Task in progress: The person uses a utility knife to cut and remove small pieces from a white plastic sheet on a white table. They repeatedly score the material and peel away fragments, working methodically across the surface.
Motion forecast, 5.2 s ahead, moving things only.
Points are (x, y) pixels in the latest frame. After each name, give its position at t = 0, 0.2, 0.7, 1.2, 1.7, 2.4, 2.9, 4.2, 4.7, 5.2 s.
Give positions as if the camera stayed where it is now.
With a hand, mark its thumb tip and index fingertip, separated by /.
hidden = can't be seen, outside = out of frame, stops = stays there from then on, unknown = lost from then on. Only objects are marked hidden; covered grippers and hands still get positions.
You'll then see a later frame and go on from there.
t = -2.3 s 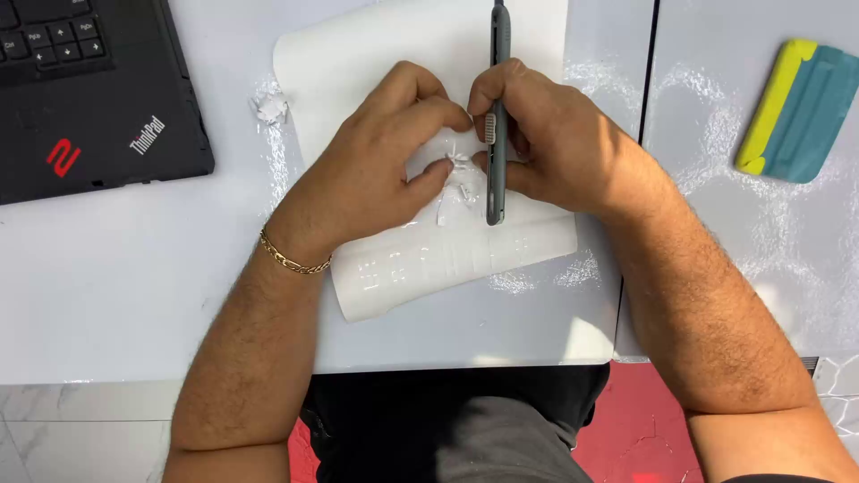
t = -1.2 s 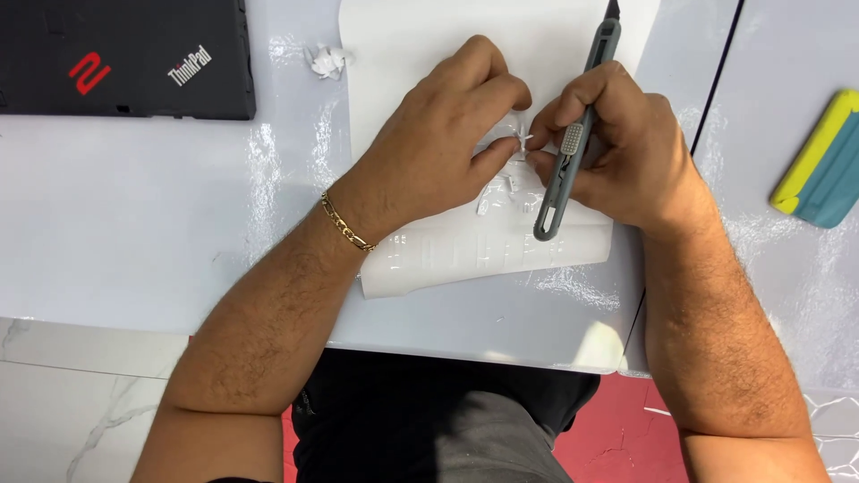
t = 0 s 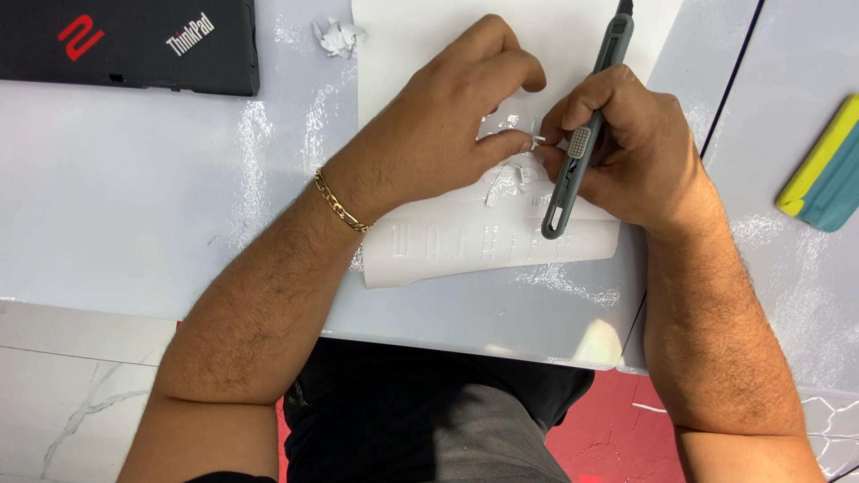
grey utility knife: (588, 118) (591, 116) (590, 117) (603, 120) (625, 109) (613, 103) (615, 104) (604, 103) (599, 95) (633, 105)
small white plastic scrap: (534, 141) (531, 136) (533, 141) (530, 146) (530, 146) (539, 139) (548, 141) (545, 160) (528, 151) (535, 138)
left hand: (525, 137)/(534, 98) (509, 134)/(506, 122) (479, 146)/(514, 157) (481, 140)/(510, 153) (523, 136)/(505, 143) (541, 120)/(537, 131) (544, 127)/(538, 135) (532, 145)/(527, 164) (511, 160)/(524, 154) (522, 142)/(523, 132)
right hand: (537, 158)/(579, 120) (538, 158)/(579, 123) (540, 157)/(577, 122) (546, 158)/(589, 115) (576, 135)/(622, 103) (561, 146)/(598, 110) (567, 142)/(602, 105) (569, 140)/(588, 108) (563, 134)/(583, 111) (579, 135)/(629, 116)

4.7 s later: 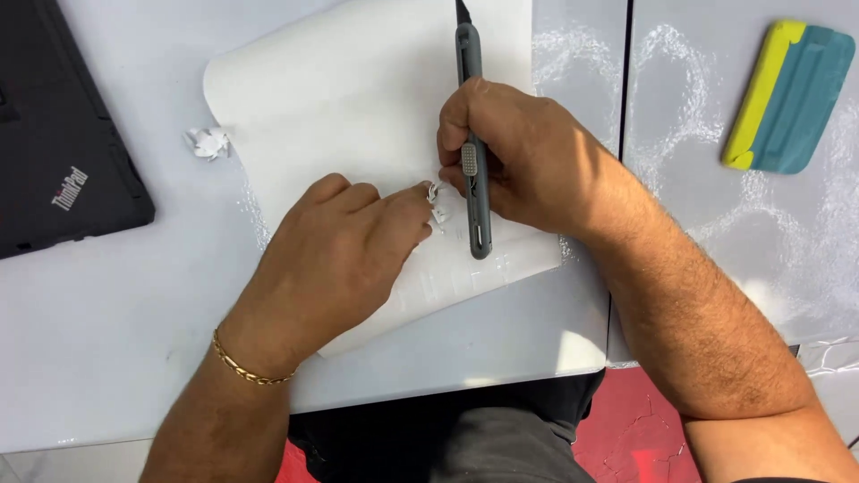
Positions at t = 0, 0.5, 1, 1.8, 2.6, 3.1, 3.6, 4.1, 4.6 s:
grey utility knife: (472, 129) (500, 138) (630, 177) (595, 180) (590, 177) (588, 180) (580, 182) (582, 180) (578, 174)
left hand: (407, 217)/(418, 208) (406, 202)/(408, 188) (409, 197)/(417, 180) (407, 200)/(419, 184) stops
right hand: (455, 173)/(458, 153) (460, 180)/(496, 153) (556, 177)/(561, 151) (505, 188)/(531, 168) (503, 191)/(524, 166) (506, 197)/(525, 167) (500, 196)/(507, 169) (501, 199)/(507, 167) (500, 199)/(504, 156)

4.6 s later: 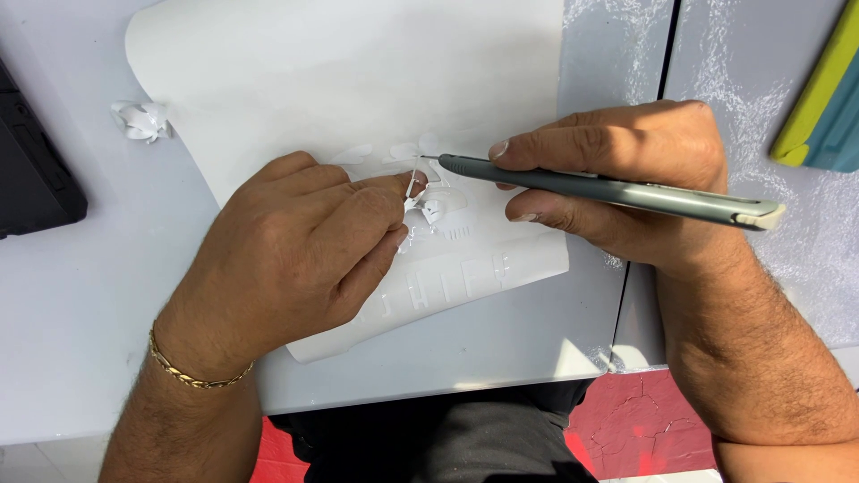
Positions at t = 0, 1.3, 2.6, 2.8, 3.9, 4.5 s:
grey utility knife: (604, 189) (619, 166) (490, 137) (499, 143) (603, 162) (572, 175)
left hand: (390, 214)/(405, 192) (394, 213)/(399, 202) (375, 208)/(370, 234) (393, 212)/(375, 219) (74, 54)/(28, 108) outside
right hand: (503, 214)/(511, 160) (558, 187)/(568, 149) (431, 194)/(460, 195) (431, 204)/(465, 193) (637, 244)/(583, 113) (527, 210)/(549, 154)

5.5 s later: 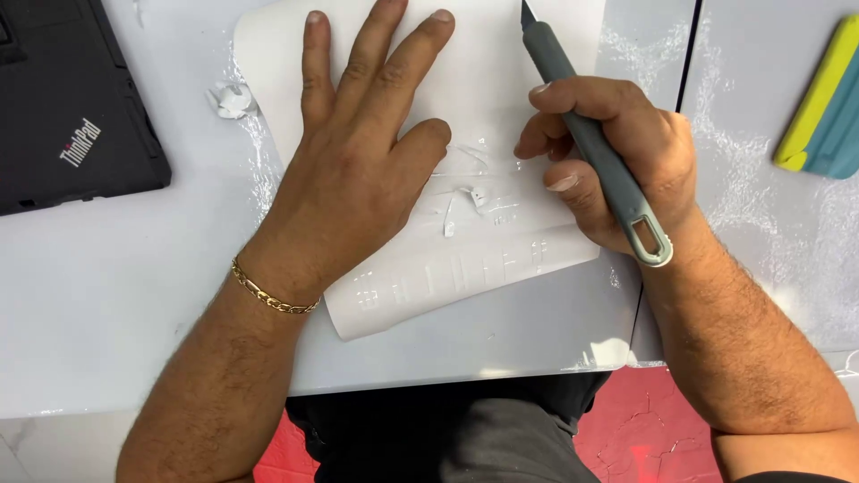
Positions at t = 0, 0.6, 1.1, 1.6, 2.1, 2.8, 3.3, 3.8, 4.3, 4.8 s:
grey utility knife: (593, 137) (580, 156) (545, 164) (548, 138) (519, 166) (501, 166) (513, 155) (543, 127) (615, 119) (624, 117)
left hand: (430, 112)/(407, 161) (438, 125)/(412, 167) (427, 118)/(404, 165) (428, 125)/(394, 169) (402, 141)/(400, 152) (339, 140)/(362, 119) (357, 152)/(372, 143) (408, 180)/(419, 185) (403, 190)/(414, 168) (420, 139)/(387, 196)
right hand: (557, 171)/(548, 100) (540, 181)/(531, 123) (504, 180)/(501, 141) (505, 175)/(518, 121) (483, 194)/(480, 127) (473, 197)/(466, 123) (483, 199)/(491, 95) (501, 159)/(529, 62) (576, 127)/(566, 69) (563, 114)/(569, 70)

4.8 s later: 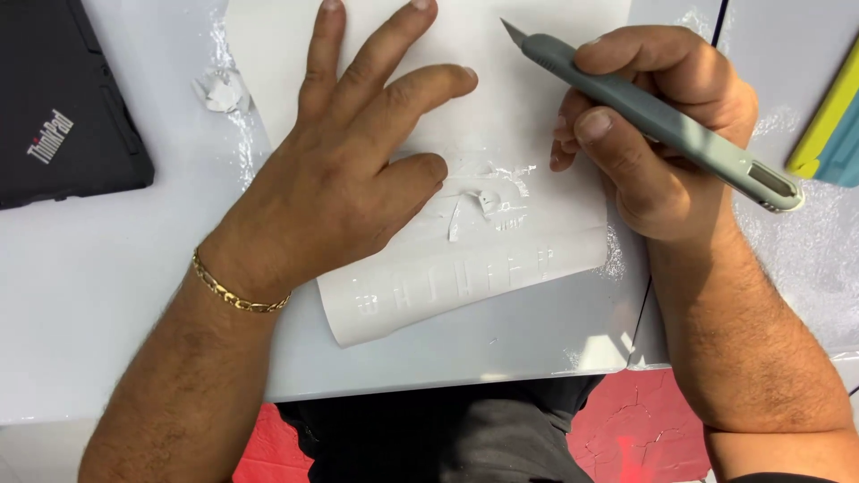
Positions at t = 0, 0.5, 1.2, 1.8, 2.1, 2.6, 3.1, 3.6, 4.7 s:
grey utility knife: (652, 115) (641, 128) (600, 143) (655, 129) (662, 127) (659, 133) (663, 128) (660, 129) (556, 132)
left hand: (430, 132)/(394, 194) (417, 131)/(452, 124) (421, 142)/(468, 119) (407, 179)/(375, 215) (427, 204)/(395, 214) (430, 192)/(389, 209) (467, 243)/(469, 175) (485, 250)/(475, 168) (486, 264)/(451, 171)
right hand: (587, 109)/(593, 62) (568, 122)/(574, 72) (547, 144)/(549, 106) (626, 125)/(590, 86) (623, 116)/(625, 72) (610, 125)/(617, 82) (615, 123)/(629, 82) (614, 123)/(624, 81) (480, 150)/(541, 93)

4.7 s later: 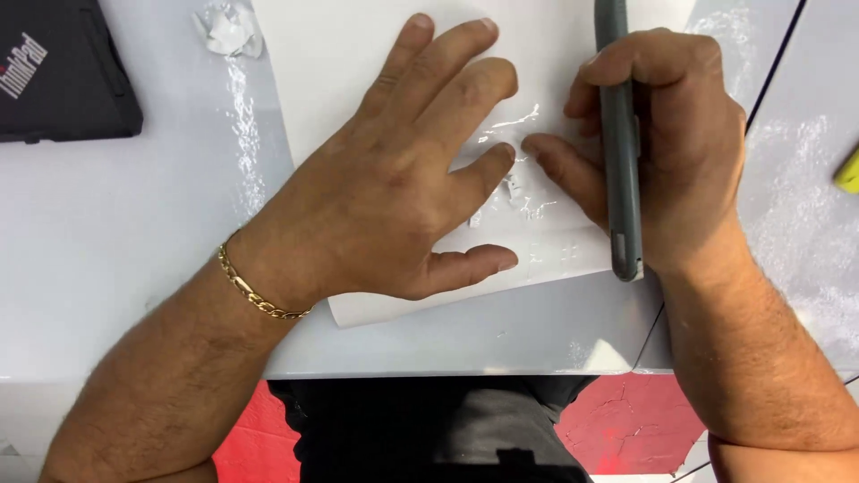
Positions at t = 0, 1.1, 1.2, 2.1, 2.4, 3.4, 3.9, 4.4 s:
grey utility knife: (619, 123) (717, 179) (717, 176) (712, 177) (709, 180) (717, 176) (712, 182) (710, 187)
right hand: (525, 135)/(611, 76) (597, 167)/(631, 152) (595, 159)/(629, 149) (595, 158)/(631, 149) (590, 161)/(628, 149) (595, 156)/(633, 147) (593, 161)/(630, 152) (594, 167)/(631, 152)

